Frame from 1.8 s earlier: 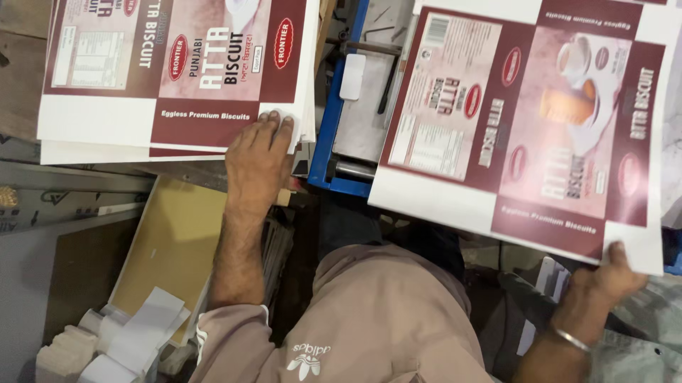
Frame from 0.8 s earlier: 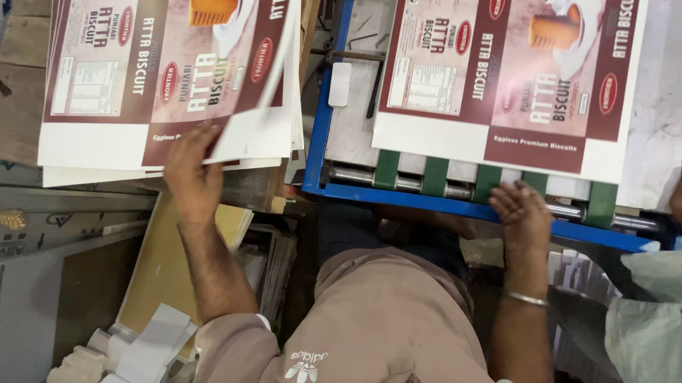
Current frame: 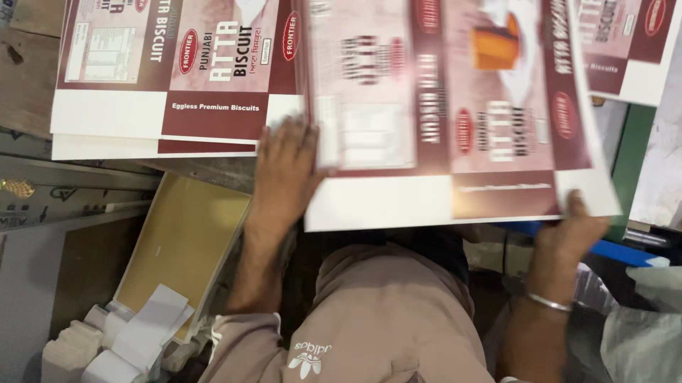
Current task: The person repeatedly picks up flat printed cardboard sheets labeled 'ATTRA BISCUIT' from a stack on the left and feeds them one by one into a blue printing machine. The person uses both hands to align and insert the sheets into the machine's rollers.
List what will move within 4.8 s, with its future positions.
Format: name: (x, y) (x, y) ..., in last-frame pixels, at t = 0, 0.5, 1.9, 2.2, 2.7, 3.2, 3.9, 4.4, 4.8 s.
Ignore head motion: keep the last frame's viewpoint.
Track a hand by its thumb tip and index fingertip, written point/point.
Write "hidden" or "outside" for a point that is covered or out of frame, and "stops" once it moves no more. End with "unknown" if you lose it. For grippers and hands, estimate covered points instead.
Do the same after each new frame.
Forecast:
printed biscuit carton sheet: (448, 90) (527, 136) outside outside hidden hidden hidden hidden hidden
printed biscuit carton sheet: (181, 48) (181, 48) (336, 65) (449, 87) (563, 124) (568, 118) (644, 47) (644, 47) hidden
printed biscuit carton sheet: hidden hidden (271, 15) (271, 15) (271, 15) (271, 15) (241, 12) (382, 64) (535, 124)
left hand: (334, 172)/(314, 126) (289, 144)/(294, 124) (400, 209)/(398, 173) (348, 195)/(333, 150) (300, 153)/(280, 120) (285, 148)/(284, 122) (244, 121)/(247, 97) (410, 217)/(413, 178) (285, 147)/(285, 115)
right hand: (572, 191)/(590, 175) (607, 264)/(627, 252) (422, 193)/(410, 180) (543, 187)/(542, 178) (611, 249)/(631, 237) (627, 231)/(647, 218) (516, 193)/(508, 186) (474, 180)/(468, 168) (604, 238)/(617, 227)

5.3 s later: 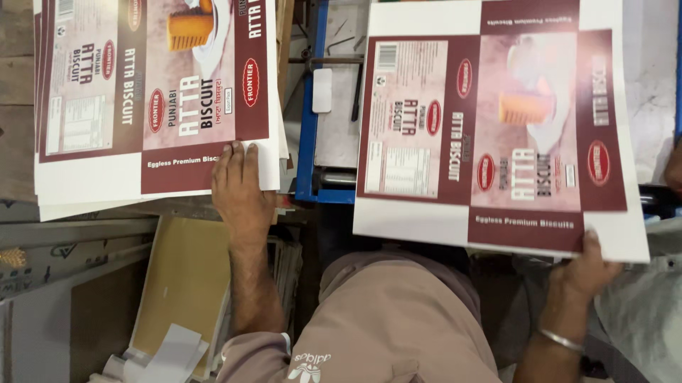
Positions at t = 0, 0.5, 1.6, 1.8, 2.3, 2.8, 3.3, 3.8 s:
printed biscuit carton sheet: (496, 122) (501, 68) (597, 6) hidden hidden hidden hidden hidden
printed biscuit carton sheet: (155, 80) (155, 80) (435, 89) (498, 97) (494, 112) (502, 73) (528, 46) (528, 46)
printed biscuit carton sheet: hidden hidden (147, 83) (147, 83) (147, 83) (147, 83) (185, 68) (427, 96)
left hand: (261, 174)/(251, 145) (268, 181)/(258, 151) (307, 170)/(282, 132) (282, 147)/(269, 121) (267, 160)/(263, 147) (271, 165)/(258, 137) (215, 157)/(209, 127) (407, 217)/(403, 170)
right hand: (589, 231)/(609, 215) (580, 174)/(572, 174) (582, 177)/(599, 159) (617, 199)/(641, 180) (609, 219)/(620, 208) (572, 174)/(570, 166) (509, 207)/(502, 196) (479, 174)/(480, 160)

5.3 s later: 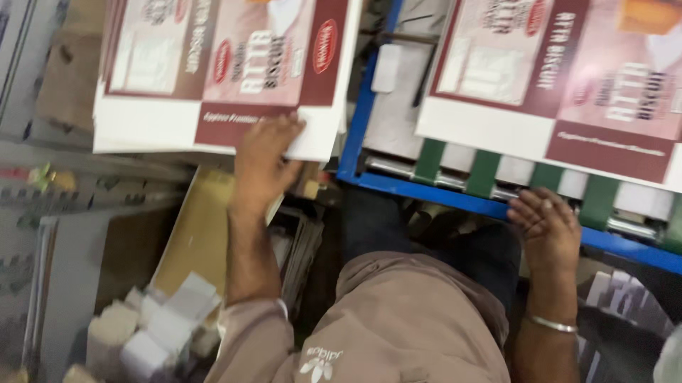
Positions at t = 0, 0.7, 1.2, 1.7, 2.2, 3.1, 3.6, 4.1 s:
printed biscuit carton sheet: (226, 59) (457, 93) (562, 146) (566, 98) (569, 60) (569, 60) (569, 60) hidden
printed biscuit carton sheet: hidden (202, 44) (202, 44) (202, 44) (213, 28) (528, 70) (544, 148) (568, 83)
printed biscuit carton sheet: hidden hidden hidden hidden hidden (208, 28) (208, 28) (225, 31)
left hand: (298, 157)/(301, 124) (367, 167)/(348, 123) (303, 126)/(299, 102) (302, 139)/(302, 117) (299, 148)/(296, 119) (316, 147)/(304, 109) (293, 140)/(300, 117) (301, 149)/(301, 126)
right hand: (549, 201)/(540, 190) (587, 189)/(606, 172) (654, 273)/(670, 264) (661, 209)/(681, 202) (558, 208)/(549, 197) (620, 193)/(646, 181) (621, 271)/(645, 259) (636, 194)/(649, 185)

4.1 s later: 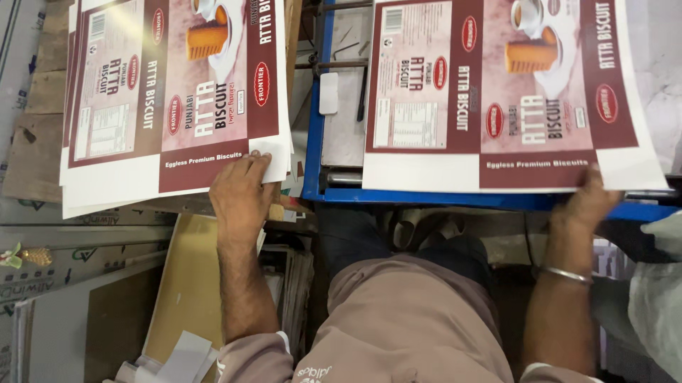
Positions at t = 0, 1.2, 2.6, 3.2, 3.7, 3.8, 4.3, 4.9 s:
printed biscuit carton sheet: (506, 77) (576, 30) hidden hidden hidden hidden hidden hidden
printed biscuit carton sheet: (179, 85) (383, 83) (523, 33) (523, 33) hidden hidden hidden hidden
printed biscuit carton sheet: hidden (153, 79) (177, 81) (318, 79) (506, 87) (507, 105) (504, 104) (491, 59)
printed biscuit carton sheet: hidden hidden hidden (166, 89) (166, 89) (166, 89) (176, 89) (181, 99)
left hand: (272, 179)/(268, 157) (366, 214)/(355, 176) (266, 188)/(255, 160) (404, 223)/(399, 182) (265, 169)/(262, 147) (270, 169)/(266, 148) (269, 171)/(261, 151) (273, 169)/(264, 144)
right hand: (590, 164)/(600, 154) (491, 169)/(496, 154) (545, 172)/(538, 165) (447, 173)/(449, 161) (610, 182)/(628, 166) (609, 208)/(629, 192) (609, 205)/(628, 190) (485, 193)/(477, 183)

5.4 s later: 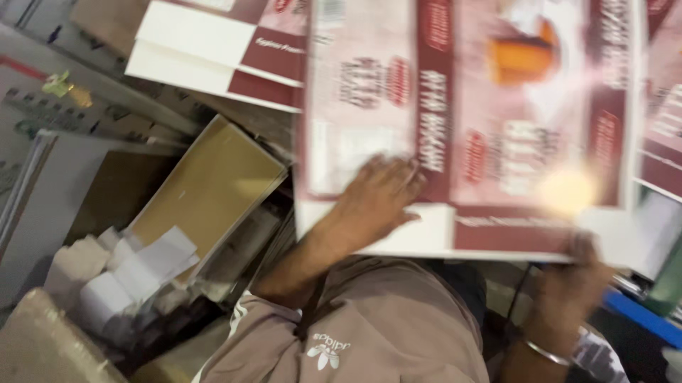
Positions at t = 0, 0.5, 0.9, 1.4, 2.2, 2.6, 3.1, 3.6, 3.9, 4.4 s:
printed biscuit carton sheet: (469, 106) (556, 161) (566, 206) (595, 140) outside outside outside hidden hidden hidden
printed biscuit carton sheet: (224, 37) (224, 37) (224, 37) (288, 13) (405, 62) (549, 120) (579, 184) (613, 136) outside outside
printed biscuit carton sheet: hidden hidden hidden hidden (286, 22) (286, 22) (286, 22) (286, 22) (310, 9) (307, 13)
left hand: (418, 217)/(423, 173) (375, 116)/(366, 75) (367, 94)/(357, 70) (361, 131)/(365, 123) (435, 183)/(455, 155) (375, 161)/(366, 115) (335, 144)/(348, 118) (331, 138)/(348, 117) (330, 151)/(344, 121) (320, 158)/(329, 125)
right hand: (590, 232)/(611, 222) (650, 309)/(660, 302) (636, 347)/(649, 341) (672, 270)/outside (496, 221)/(494, 195) (626, 245)/(652, 237) (622, 322)/(641, 317) (643, 254)/(657, 245) (560, 250)/(559, 240) outside

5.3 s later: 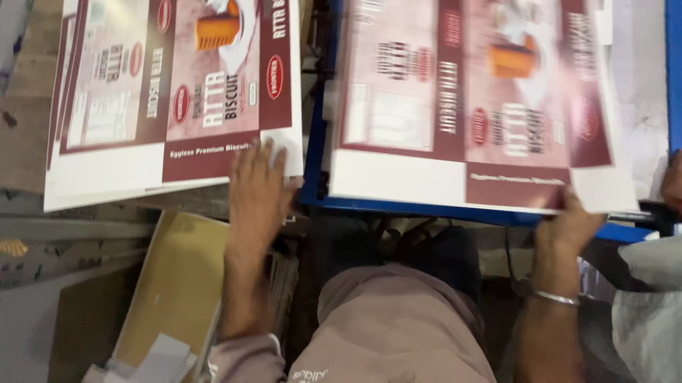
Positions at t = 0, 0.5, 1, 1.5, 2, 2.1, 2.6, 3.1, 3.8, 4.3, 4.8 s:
printed biscuit carton sheet: (474, 85) (502, 111) (499, 56) (499, 56) (499, 56) (499, 56) hidden hidden hidden hidden hidden
printed biscuit carton sheet: (179, 77) (179, 77) (182, 76) (179, 75) (382, 95) (431, 101) (494, 129) (505, 79) (505, 53) (505, 53) hidden
printed biscuit carton sheet: hidden hidden hidden (174, 73) (174, 73) (174, 73) (174, 73) (198, 74) (262, 86) (467, 90) (500, 135)
printed biscuit carton sheet: hidden hidden hidden hidden hidden hidden hidden hidden (111, 91) (111, 91) (198, 81)
left hand: (302, 183)/(283, 150) (281, 168)/(275, 149) (275, 184)/(264, 159) (207, 157)/(205, 138) (359, 217)/(352, 180) (323, 198)/(308, 161) (269, 171)/(270, 155) (279, 186)/(275, 161) (337, 192)/(337, 172) (312, 185)/(293, 150) (279, 178)/(265, 148)
right hand: (568, 187)/(583, 176) (586, 210)/(598, 199) (506, 192)/(497, 187) (471, 198)/(463, 186) (509, 184)/(513, 172) (549, 190)/(565, 179) (584, 238)/(604, 223) (566, 175)/(561, 173) (412, 210)/(400, 189) (580, 189)/(597, 176) (602, 251)/(621, 235)

